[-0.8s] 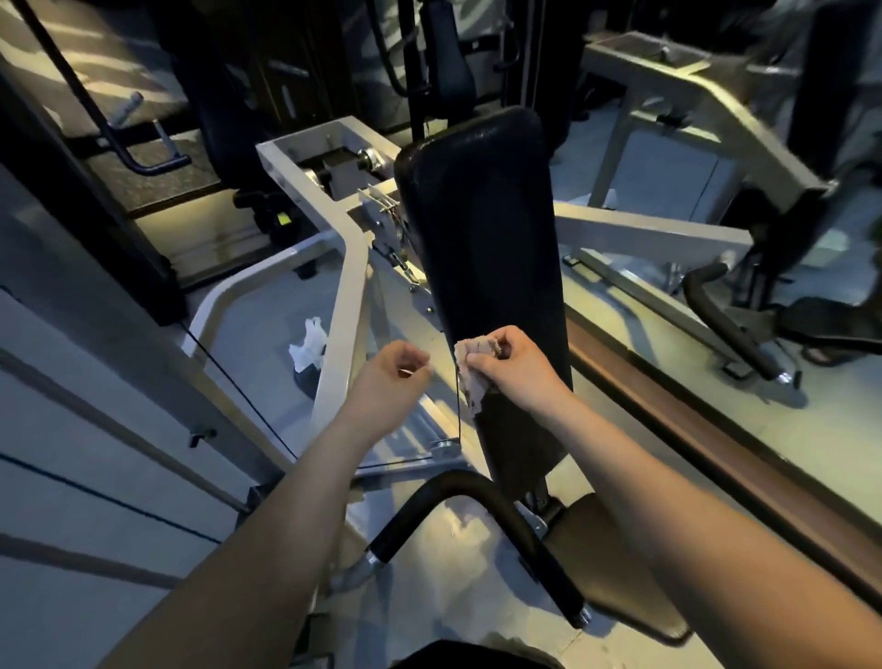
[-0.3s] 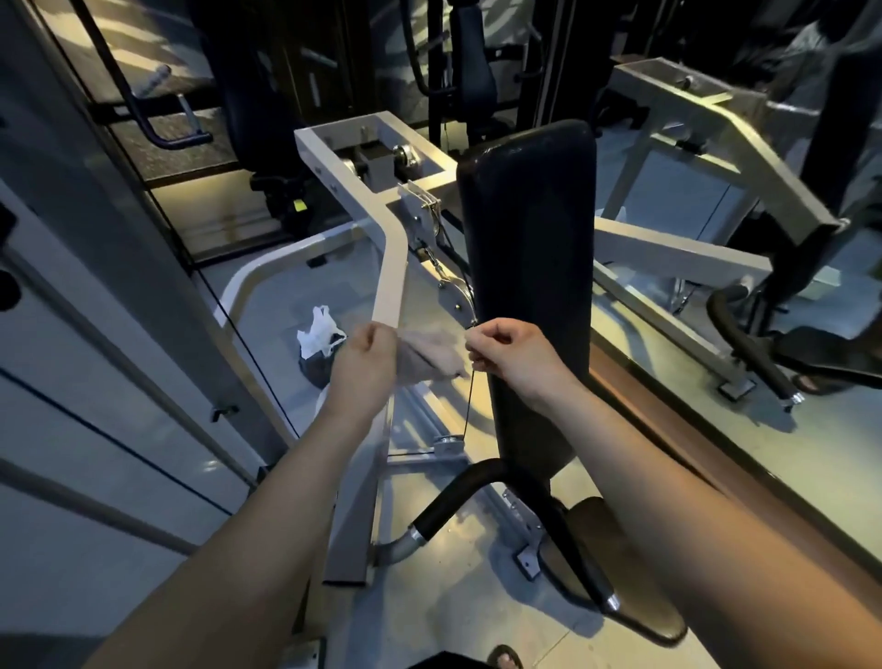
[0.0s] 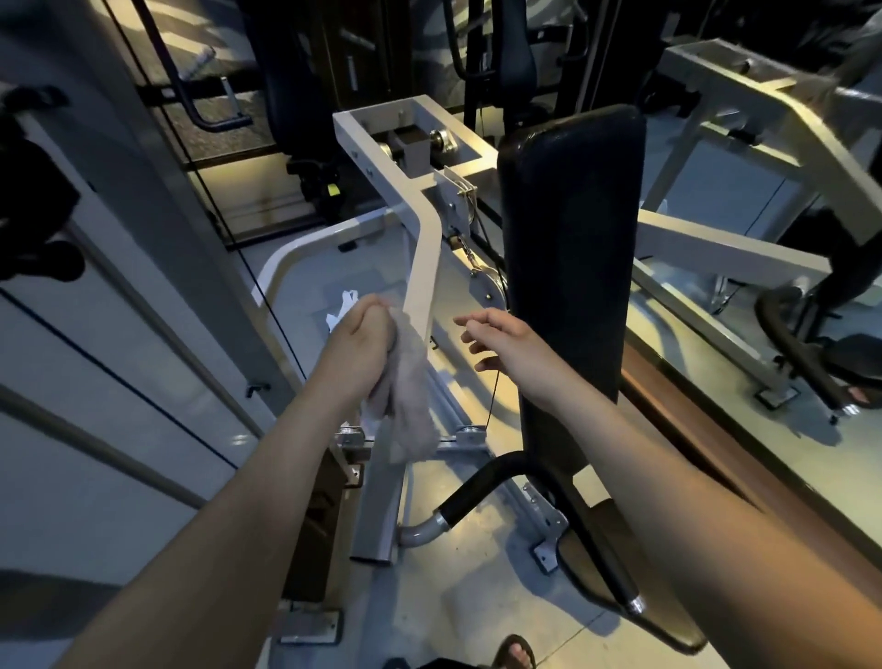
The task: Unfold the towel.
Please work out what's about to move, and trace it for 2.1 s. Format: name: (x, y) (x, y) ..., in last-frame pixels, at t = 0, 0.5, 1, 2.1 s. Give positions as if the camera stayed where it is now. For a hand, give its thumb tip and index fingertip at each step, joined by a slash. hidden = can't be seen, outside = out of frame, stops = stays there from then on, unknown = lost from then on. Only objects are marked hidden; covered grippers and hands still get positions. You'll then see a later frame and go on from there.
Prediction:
small grey towel: (407, 386) (364, 372) (398, 399) (397, 424)
left hand: (376, 308)/(400, 323) (332, 314)/(338, 327) (351, 385)/(348, 374) (360, 440)/(353, 428)
right hand: (470, 323)/(453, 322) (393, 342)/(383, 361) (442, 348)/(450, 328) (439, 419)/(446, 413)

